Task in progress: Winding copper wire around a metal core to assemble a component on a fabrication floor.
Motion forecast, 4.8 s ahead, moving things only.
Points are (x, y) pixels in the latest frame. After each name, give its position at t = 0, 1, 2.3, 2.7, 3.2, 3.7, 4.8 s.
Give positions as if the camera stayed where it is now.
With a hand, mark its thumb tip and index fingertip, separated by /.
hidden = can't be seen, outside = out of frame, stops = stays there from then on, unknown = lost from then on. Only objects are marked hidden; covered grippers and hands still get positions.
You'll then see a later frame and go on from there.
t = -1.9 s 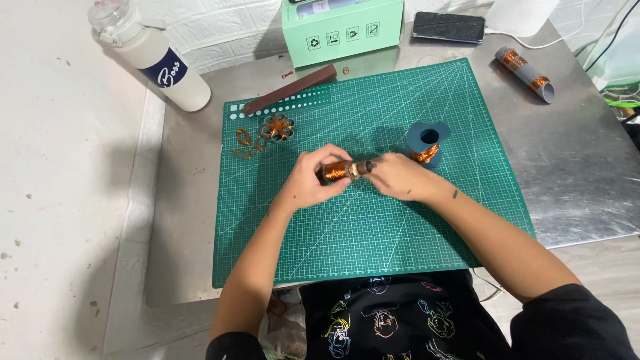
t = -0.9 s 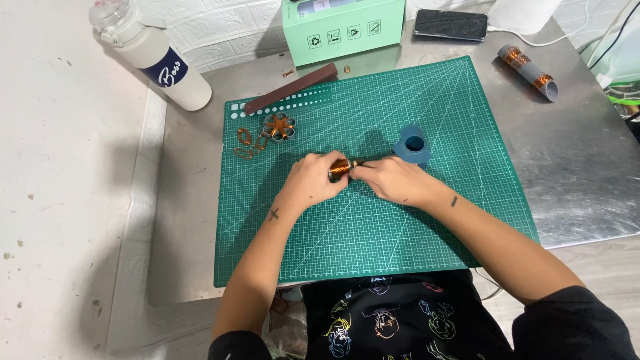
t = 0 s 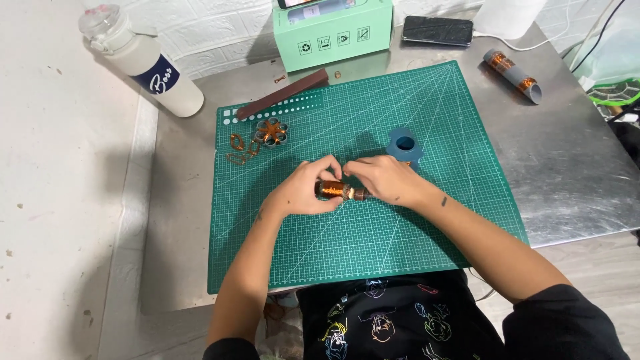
metal core wound with copper wire: (339, 190) (334, 164) (310, 144) (294, 135) (297, 151) (238, 133) (257, 142)
blue spool of copper wire: (404, 148) (404, 148) (395, 152) (406, 148) (410, 139) (419, 143) (467, 127)
left hand: (339, 204)/(340, 181) (339, 173)/(337, 157) (314, 151)/(315, 140) (292, 136)/(295, 127) (293, 151)/(305, 140) (228, 137)/(244, 118) (251, 136)/(266, 129)
right hand: (359, 171)/(341, 171) (357, 175)/(362, 182) (376, 156)/(381, 131) (370, 164)/(381, 127) (378, 157)/(383, 111) (384, 158)/(397, 106) (384, 127)/(394, 87)

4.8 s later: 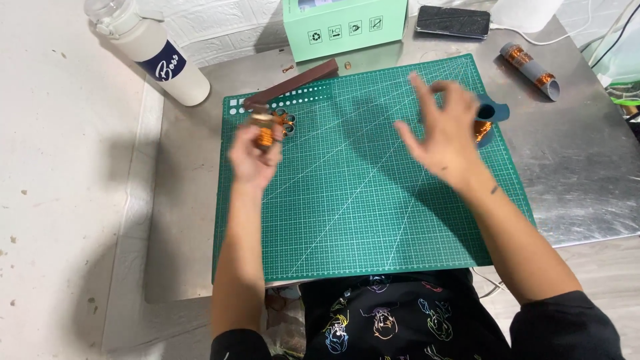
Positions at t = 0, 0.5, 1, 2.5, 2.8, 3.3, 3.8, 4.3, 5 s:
metal core wound with copper wire: (264, 132) (336, 157) (367, 190) (366, 182) (343, 156) (361, 182) (337, 156) (352, 169) (360, 174)
left hand: (259, 126)/(274, 118) (333, 161)/(339, 148) (364, 201)/(364, 174) (366, 199)/(362, 173) (347, 165)/(352, 149) (364, 196)/(362, 177) (337, 167)/(339, 152) (355, 180)/(352, 162) (363, 186)/(362, 164)
right hand: (396, 119)/(408, 77) (364, 162)/(348, 156) (374, 143)/(366, 142) (373, 158)/(368, 166) (364, 167)/(352, 173) (373, 158)/(363, 161) (363, 175)/(348, 178) (370, 172)/(356, 172) (372, 168)/(357, 166)

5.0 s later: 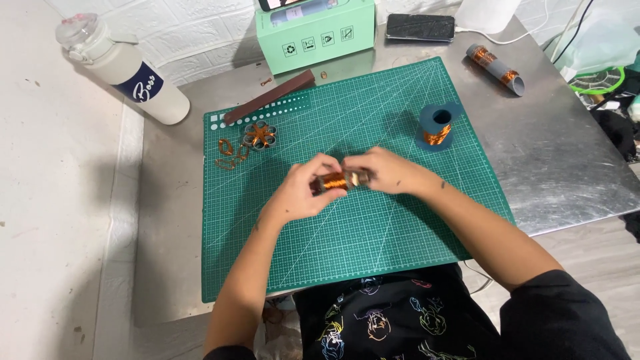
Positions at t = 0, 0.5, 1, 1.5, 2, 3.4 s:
metal core wound with copper wire: (340, 181) (340, 187) (319, 158) (325, 170) (337, 192) (337, 190)
left hand: (344, 193)/(341, 172) (339, 202)/(339, 182) (323, 171)/(314, 155) (325, 178)/(324, 164) (337, 210)/(329, 180) (338, 206)/(335, 183)

